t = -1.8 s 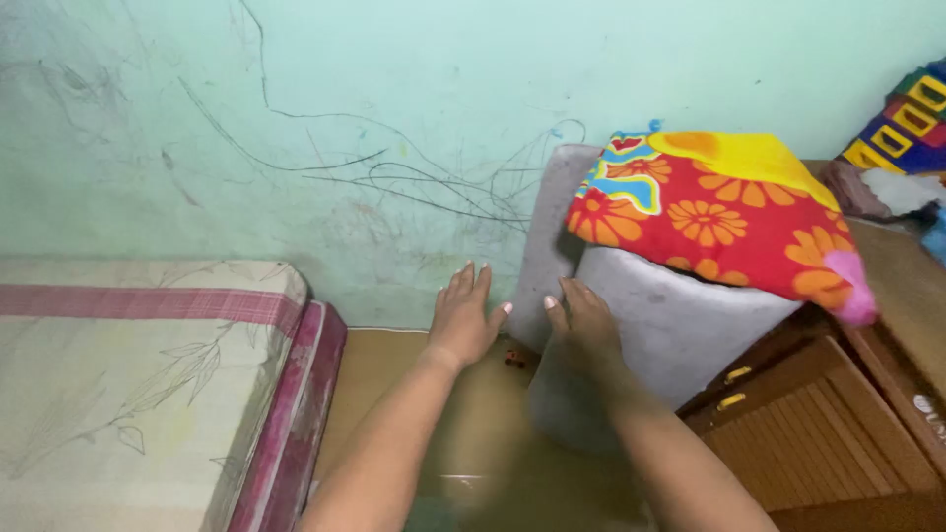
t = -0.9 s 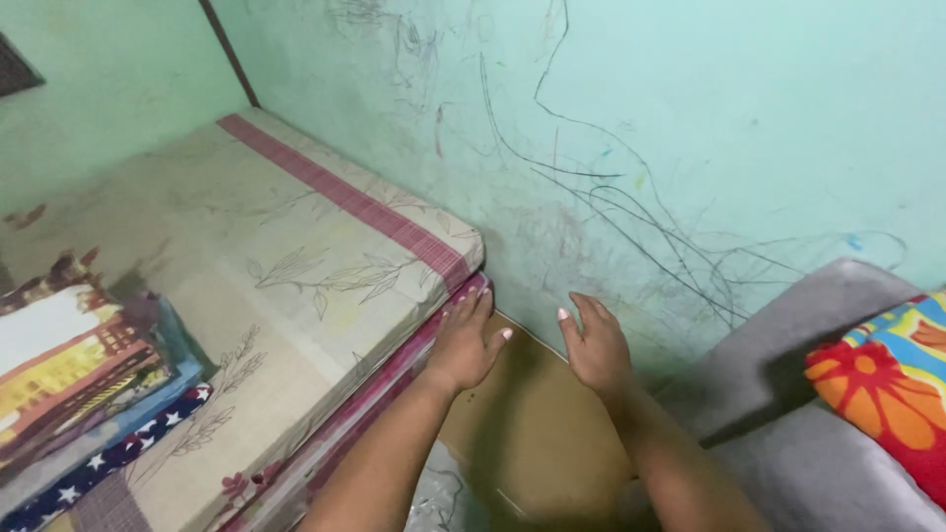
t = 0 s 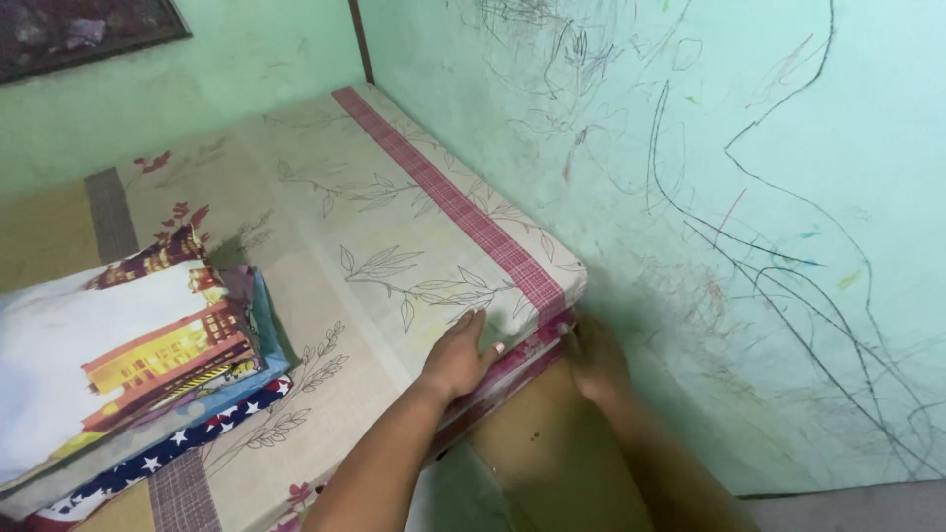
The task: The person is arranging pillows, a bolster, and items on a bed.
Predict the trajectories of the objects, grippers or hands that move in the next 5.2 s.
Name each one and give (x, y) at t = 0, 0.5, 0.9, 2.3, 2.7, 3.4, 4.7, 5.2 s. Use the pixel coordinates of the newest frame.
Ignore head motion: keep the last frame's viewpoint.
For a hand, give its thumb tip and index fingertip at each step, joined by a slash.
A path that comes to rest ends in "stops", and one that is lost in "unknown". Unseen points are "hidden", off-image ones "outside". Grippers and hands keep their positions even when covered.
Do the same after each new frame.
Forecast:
left hand: (496, 348)/(478, 309) (506, 315)/(493, 291) (537, 311)/(518, 295) (522, 330)/(513, 302) (521, 328)/(514, 301) (452, 340)/(429, 326) (431, 377)/(406, 364) (451, 342)/(429, 336)
right hand: (563, 329)/(570, 318) (561, 295)/(563, 283) (575, 293)/(576, 284) (580, 297)/(575, 299) (580, 281)/(589, 277) (523, 290)/(527, 269) (431, 368)/(422, 344) (523, 286)/(533, 276)

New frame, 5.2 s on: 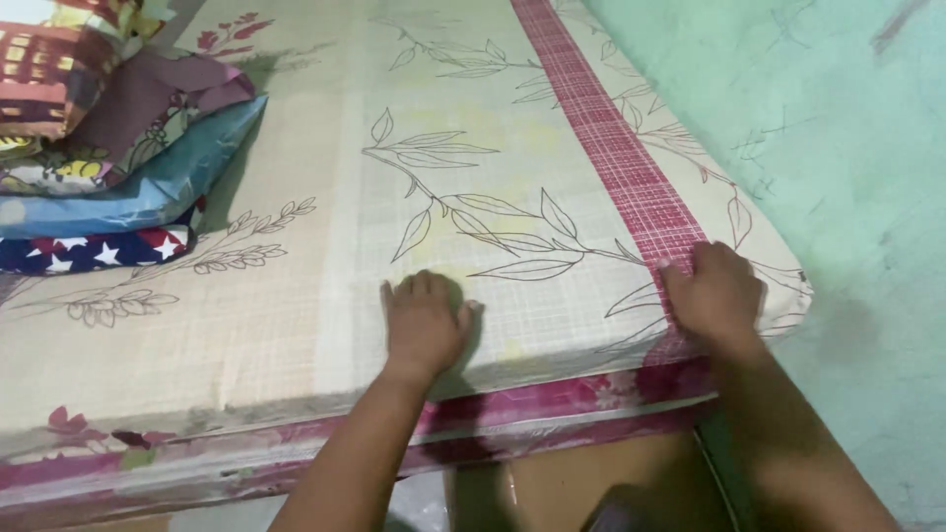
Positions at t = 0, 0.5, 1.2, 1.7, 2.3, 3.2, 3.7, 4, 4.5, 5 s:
left hand: (472, 308)/(442, 280) (536, 323)/(512, 277) (617, 245)/(599, 214) (666, 272)/(666, 267) (534, 171)/(515, 145) (263, 333)/(257, 323) (126, 449)/(71, 439) (182, 429)/(186, 422) (202, 449)/(201, 444) (35, 363)/outside
right hand: (664, 266)/(693, 259) (703, 279)/(736, 265) (645, 180)/(671, 164) (615, 148)/(637, 137) (598, 154)/(621, 149) (458, 215)/(490, 203) (299, 312)/(295, 273) (289, 310)/(287, 272) (287, 312)/(284, 273) (284, 316)/(281, 275)

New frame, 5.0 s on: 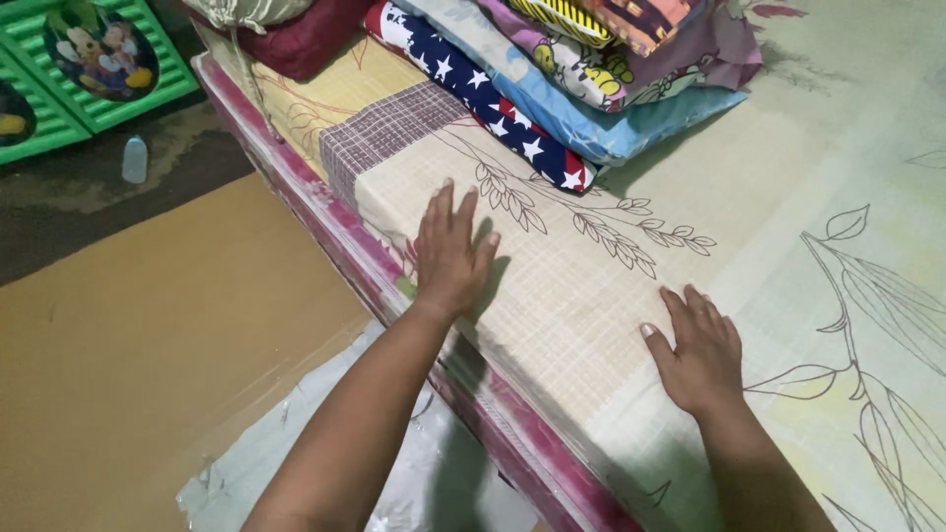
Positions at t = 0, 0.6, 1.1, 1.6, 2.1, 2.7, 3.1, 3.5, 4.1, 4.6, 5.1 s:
white pillow with orange building print: (643, 18) (643, 18) (643, 18) (643, 18) (643, 18) (643, 18) (643, 18) (643, 18) outside outside outside
left hand: (483, 228)/(460, 189) (642, 338)/(618, 290) (655, 377)/(641, 313) (641, 431)/(620, 354) outside/(828, 377) unknown
right hand: (646, 328)/(667, 289) (727, 359)/(740, 330) (682, 424)/(745, 381) (717, 434)/(779, 379) outside unknown

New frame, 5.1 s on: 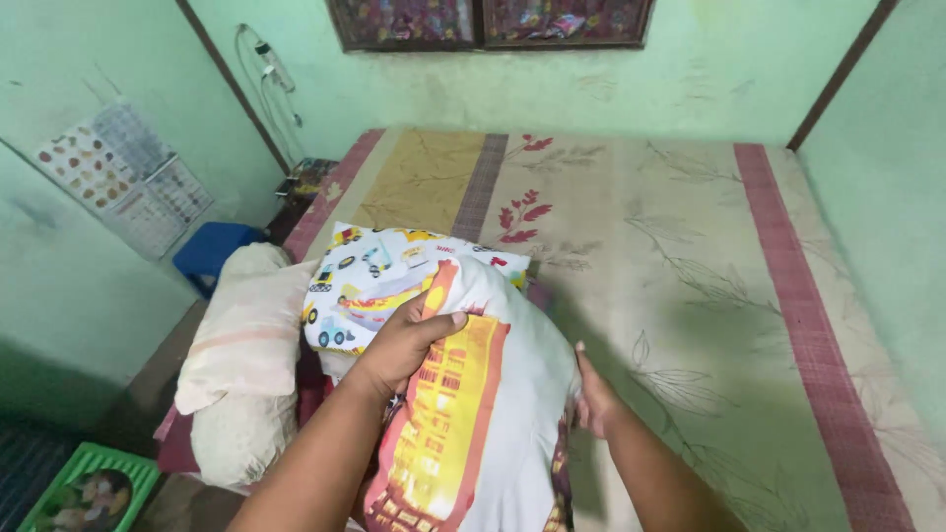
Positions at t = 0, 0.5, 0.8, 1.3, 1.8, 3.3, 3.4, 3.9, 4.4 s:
white pillow with orange building print: (480, 392) (673, 417) (771, 473) (813, 514) (807, 494) (837, 478) stops
left hand: (462, 319)/(475, 301) (700, 356)/(705, 344) (777, 409)/(776, 402) (750, 505)/(720, 486) (781, 413)/(788, 419) (784, 452)/(776, 416) (761, 431)/(751, 396) (608, 343)/(590, 312) (468, 378)/(441, 363)
right hand: (576, 348)/(557, 373) (830, 402)/(839, 382) outside outside outside (857, 482)/(880, 469) (842, 462)/(868, 446) (684, 338)/(697, 317) (538, 353)/(546, 338)

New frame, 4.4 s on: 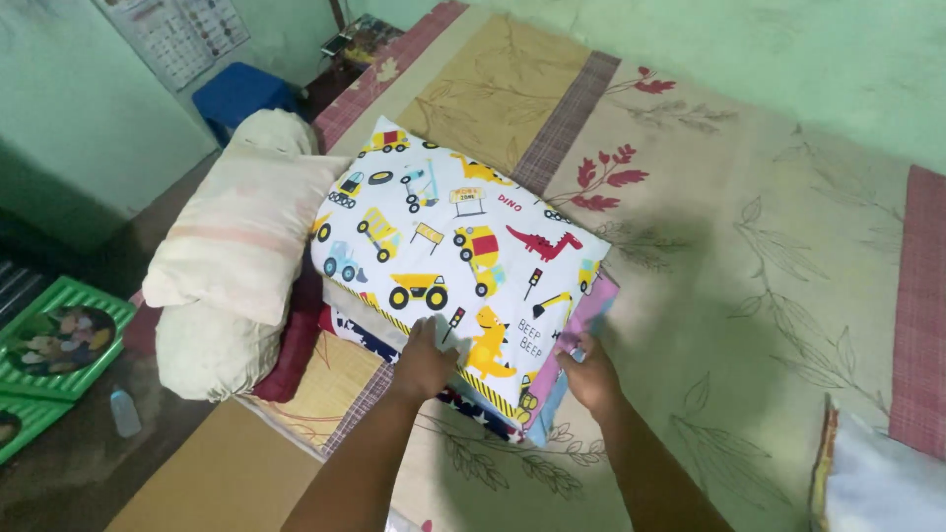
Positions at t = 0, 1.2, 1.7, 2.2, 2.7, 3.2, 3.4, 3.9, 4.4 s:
dinosaur and truck print pillow: (451, 266) (551, 278) (802, 442) outside outside outside stops
left hand: (455, 350)/(430, 317) (581, 259)/(569, 229) (856, 347)/(849, 320) (942, 408)/(935, 380) outside (922, 477)/(917, 430) (894, 473)/(891, 430) (887, 442)/(879, 389) (743, 397)/(732, 330)
right hand: (556, 349)/(573, 330) (727, 358)/(690, 367) (937, 497)/(874, 500) outside outside (930, 489)/outside (945, 488)/outside outside (891, 396)/(923, 365)

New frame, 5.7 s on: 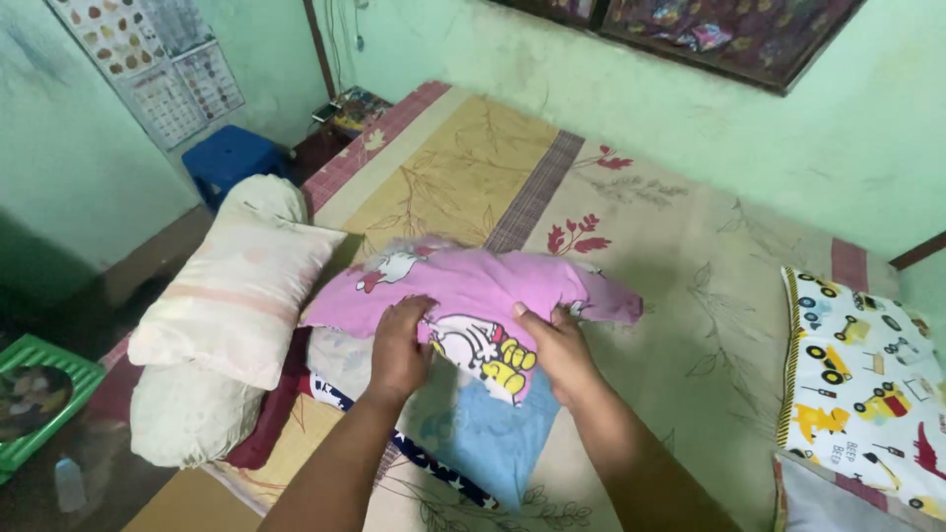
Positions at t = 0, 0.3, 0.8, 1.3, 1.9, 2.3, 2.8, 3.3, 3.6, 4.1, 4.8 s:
pink Hello Kitty pillow: (473, 303) (535, 282) (571, 313) (544, 353) (493, 372) (568, 353) (779, 401) outside outside outside outside
left hand: (426, 341)/(431, 301) (453, 260)/(454, 235) (521, 276)/(523, 249) (480, 275)/(491, 259) (427, 313)/(433, 294) (491, 361)/(471, 277) (626, 377)/(623, 343) outside outside outside outside
right hand: (518, 316)/(549, 311) (616, 307)/(683, 248) (618, 349)/(699, 273) (667, 336)/(654, 327) (551, 388)/(576, 328) (645, 352)/(649, 305) outside outside outside outside outside

